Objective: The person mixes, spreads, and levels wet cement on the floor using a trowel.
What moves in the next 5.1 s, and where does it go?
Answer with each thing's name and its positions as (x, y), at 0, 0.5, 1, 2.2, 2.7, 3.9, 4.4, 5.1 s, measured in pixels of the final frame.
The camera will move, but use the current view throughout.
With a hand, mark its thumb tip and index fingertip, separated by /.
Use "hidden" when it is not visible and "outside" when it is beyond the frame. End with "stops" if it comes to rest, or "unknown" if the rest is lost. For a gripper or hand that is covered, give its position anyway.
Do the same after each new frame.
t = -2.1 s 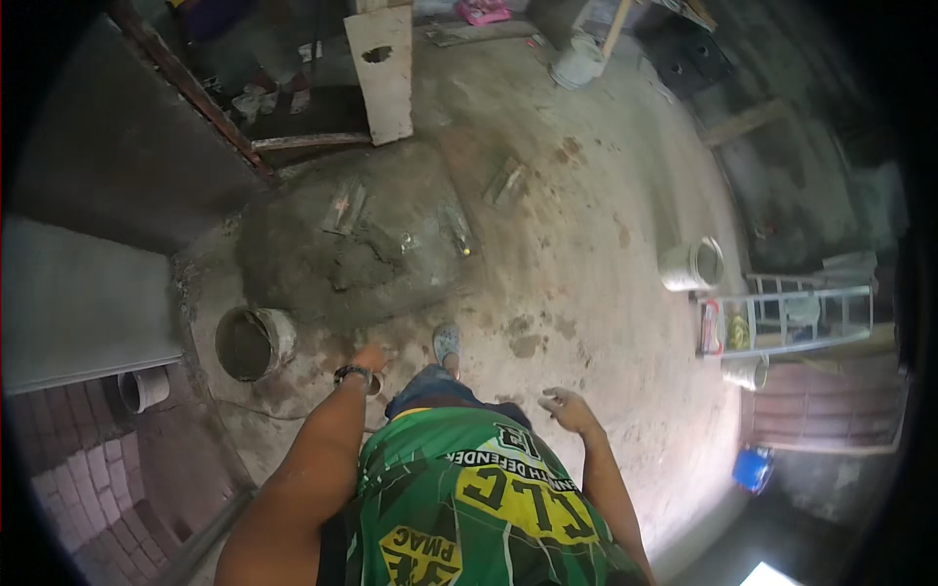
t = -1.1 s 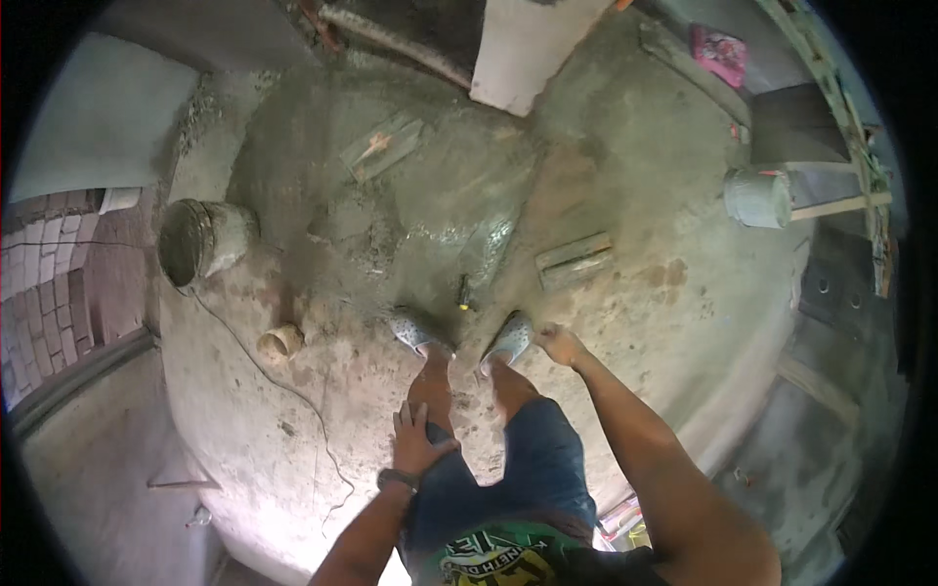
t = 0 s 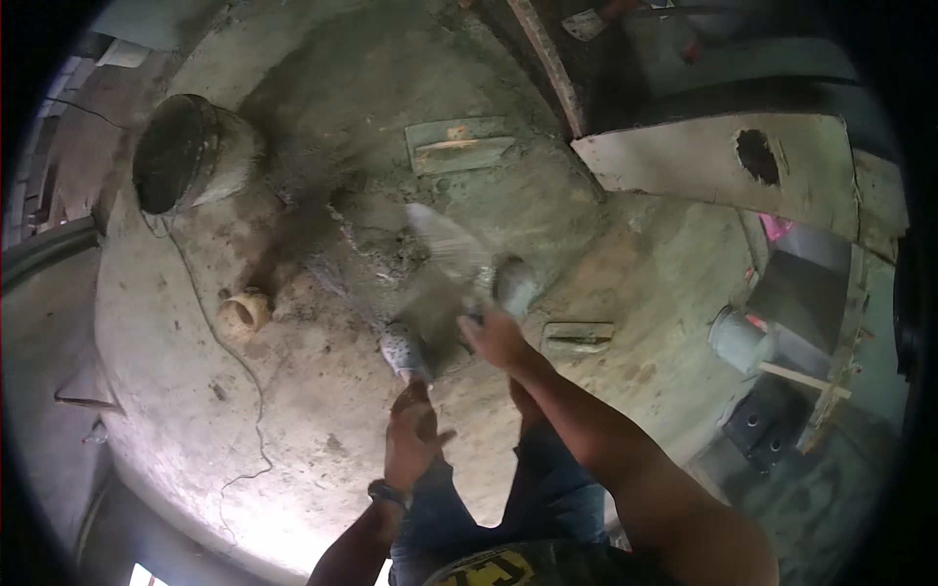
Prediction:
pointed trowel with black and yellow handle: (457, 258) (319, 268) (287, 207) (320, 215) (361, 228) (398, 82) (512, 81) (454, 74)
rectangular wooden float: (459, 145) (459, 145) (449, 139) (474, 125) (581, 240) (546, 253) stops
left hand: (448, 431)/(433, 408) (344, 292)/(342, 286) (313, 248)/(320, 244) (334, 260)/(343, 259) (368, 248)/(369, 249) (391, 245)/(379, 236) (412, 275)/(398, 256) (418, 281)/(403, 266)
right hand: (464, 321)/(479, 308) (447, 181)/(450, 168) (453, 146)/(462, 136) (477, 131)/(491, 128) (592, 248)/(603, 248) (401, 117)/(412, 130) (506, 98)/(524, 124) (453, 100)/(468, 112)

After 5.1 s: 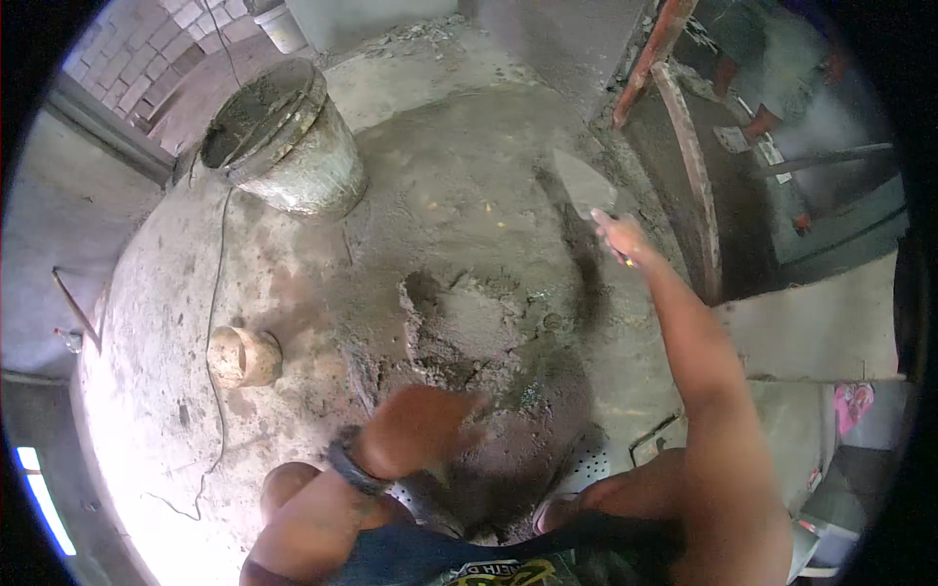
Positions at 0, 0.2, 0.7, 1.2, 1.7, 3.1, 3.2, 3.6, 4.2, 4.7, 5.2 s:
pointed trowel with black and yellow handle: (591, 192) (618, 212) (630, 218) (642, 221) (626, 217) (645, 230) (644, 231) (647, 232) (644, 234) (658, 234) (636, 249)
left hand: (486, 436)/(469, 405) (501, 444)/(479, 422) (487, 426)/(465, 398) (368, 255)/(328, 217) (392, 292)/(378, 266) (468, 405)/(446, 380) (469, 405)/(447, 380) (470, 406)/(447, 381) (469, 410)/(447, 377) (468, 410)/(449, 377) (475, 421)/(456, 393)
right hand: (593, 213)/(602, 237) (615, 227)/(626, 247) (627, 236)/(648, 249) (646, 241)/(665, 253) (628, 239)/(648, 250) (646, 250)/(656, 265) (646, 250)/(656, 265) (647, 249)/(656, 267) (642, 250)/(655, 268) (652, 256)/(661, 270) (633, 280)/(640, 276)

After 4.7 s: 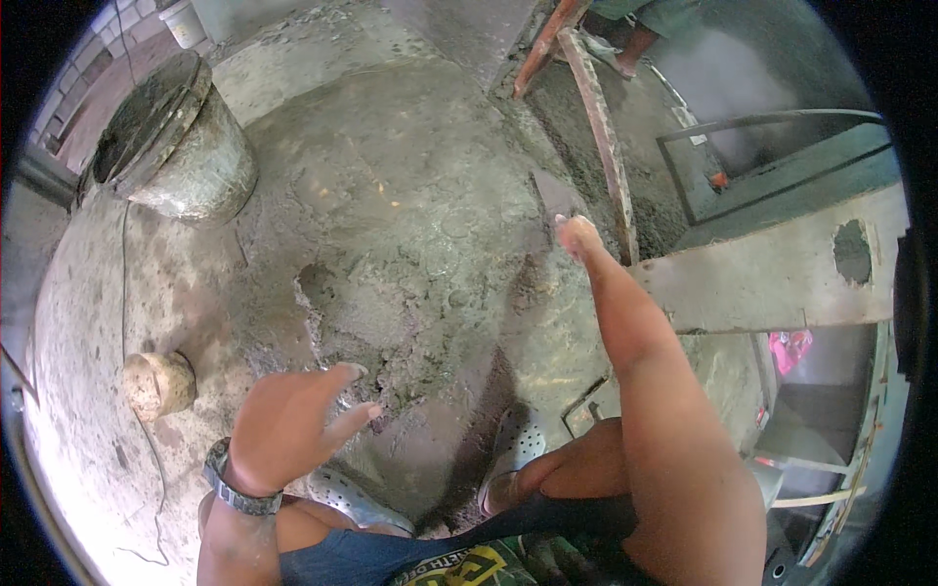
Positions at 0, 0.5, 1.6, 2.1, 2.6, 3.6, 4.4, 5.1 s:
pointed trowel with black and yellow handle: (557, 199) (535, 216) (436, 212) (489, 178) (408, 237) (363, 273) (338, 272) (459, 216)
left hand: (369, 415)/(343, 382) (380, 425)/(354, 397) (398, 436)/(374, 400) (368, 434)/(343, 401) (353, 434)/(332, 396) (380, 451)/(361, 410) (346, 439)/(322, 412) (388, 477)/(369, 428)
right hand: (553, 221)/(563, 235) (535, 248)/(541, 243) (423, 254)/(440, 240) (492, 193)/(511, 205) (430, 240)/(448, 234) (396, 295)/(412, 277) (350, 269)/(370, 263) (495, 242)/(512, 232)

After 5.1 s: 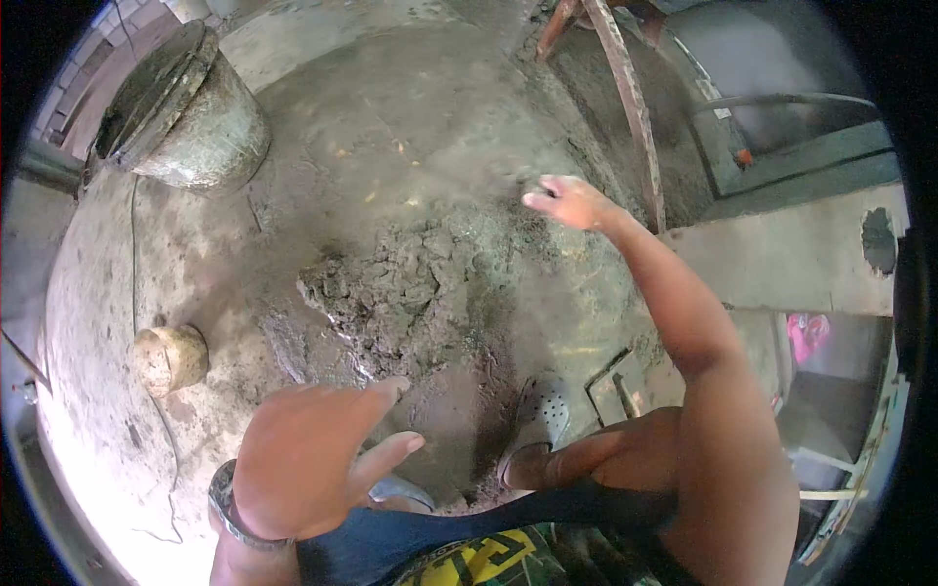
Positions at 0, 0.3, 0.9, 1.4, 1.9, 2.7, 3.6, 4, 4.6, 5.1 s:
pointed trowel with black and yellow handle: (491, 173) (568, 206) (425, 253) (364, 189) (444, 162) (447, 305) (394, 274) (474, 157) (459, 192) (522, 182)
left hand: (415, 450)/(396, 395) (408, 454)/(388, 399) (412, 462)/(386, 413) (426, 456)/(399, 404) (383, 441)/(356, 371) (405, 452)/(385, 404) (418, 455)/(401, 404) (410, 463)/(394, 410) stops
right hand: (529, 200)/(546, 192) (573, 216)/(592, 240) (450, 256)/(477, 278) (390, 247)/(419, 224) (477, 208)/(506, 200) (478, 303)/(500, 323) (435, 298)/(451, 284) (489, 201)/(515, 202) (483, 225)/(505, 216) (531, 208)/(554, 220)

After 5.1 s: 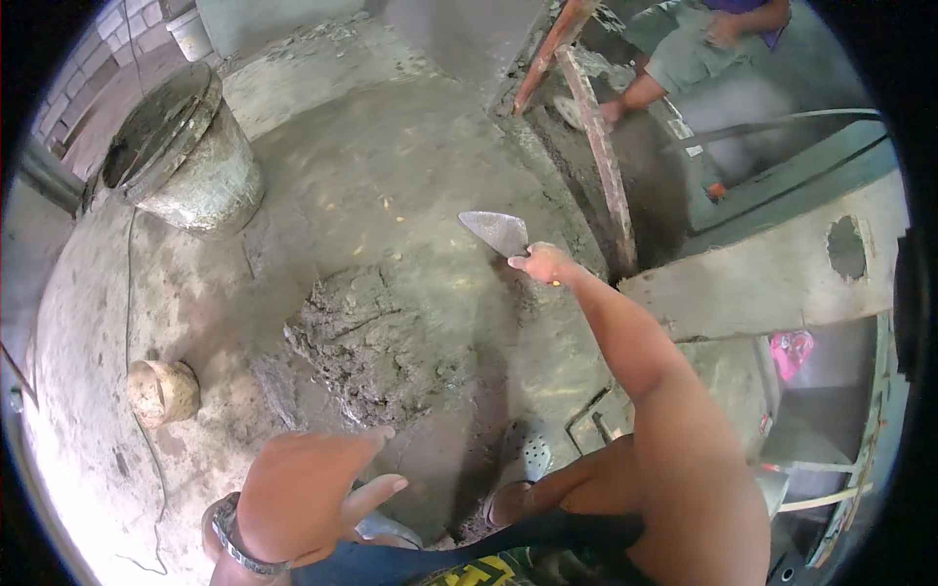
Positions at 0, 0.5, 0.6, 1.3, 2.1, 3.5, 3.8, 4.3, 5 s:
pointed trowel with black and yellow handle: (500, 234) (494, 257) (487, 272) (479, 313) (470, 251) (406, 240) (538, 224) (457, 276) (520, 316)
left hand: (398, 489)/(381, 444) (405, 485)/(388, 441) (409, 486)/(391, 441) (408, 494)/(388, 450) (401, 496)/(387, 449) (395, 493)/(376, 448) (402, 508)/(384, 459) (414, 512)/(398, 465) (418, 511)/(409, 463)
right hand: (509, 260)/(531, 270) (509, 283)/(532, 285) (507, 292)/(530, 292) (513, 329)/(530, 320) (496, 275)/(519, 279) (439, 261)/(456, 253) (542, 246)/(560, 249) (481, 295)/(501, 290) (523, 329)/(541, 347)

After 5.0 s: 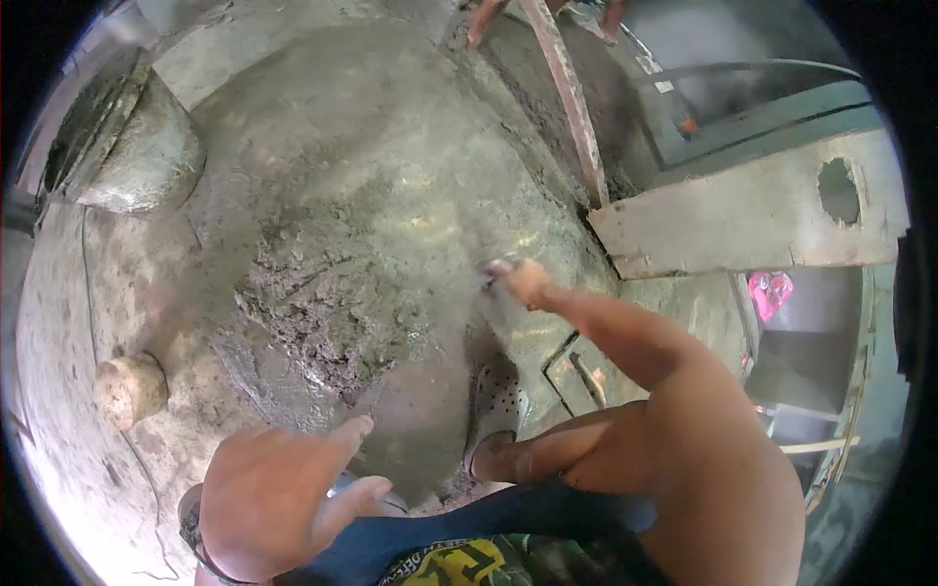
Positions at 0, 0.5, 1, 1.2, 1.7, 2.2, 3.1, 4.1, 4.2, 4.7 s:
pointed trowel with black and yellow handle: (484, 253) (545, 187) (502, 211) (506, 205) (506, 207) (471, 187) (331, 216) (328, 185) (334, 182) (447, 135)
left hand: (376, 491)/(355, 436) (344, 498)/(319, 454) (360, 487)/(336, 439) (360, 488)/(333, 444) (361, 487)/(335, 437) (364, 493)/(342, 435) (376, 482)/(356, 430) (423, 480)/(418, 480) (429, 484)/(423, 483) (391, 452)/(372, 435)
right hand: (488, 267)/(509, 286) (533, 204)/(551, 235) (520, 220)/(548, 238) (519, 213)/(547, 230) (519, 214)/(546, 233) (467, 184)/(487, 206) (365, 242)/(383, 226) (363, 223)/(394, 214) (364, 219)/(400, 212) (448, 161)/(473, 183)

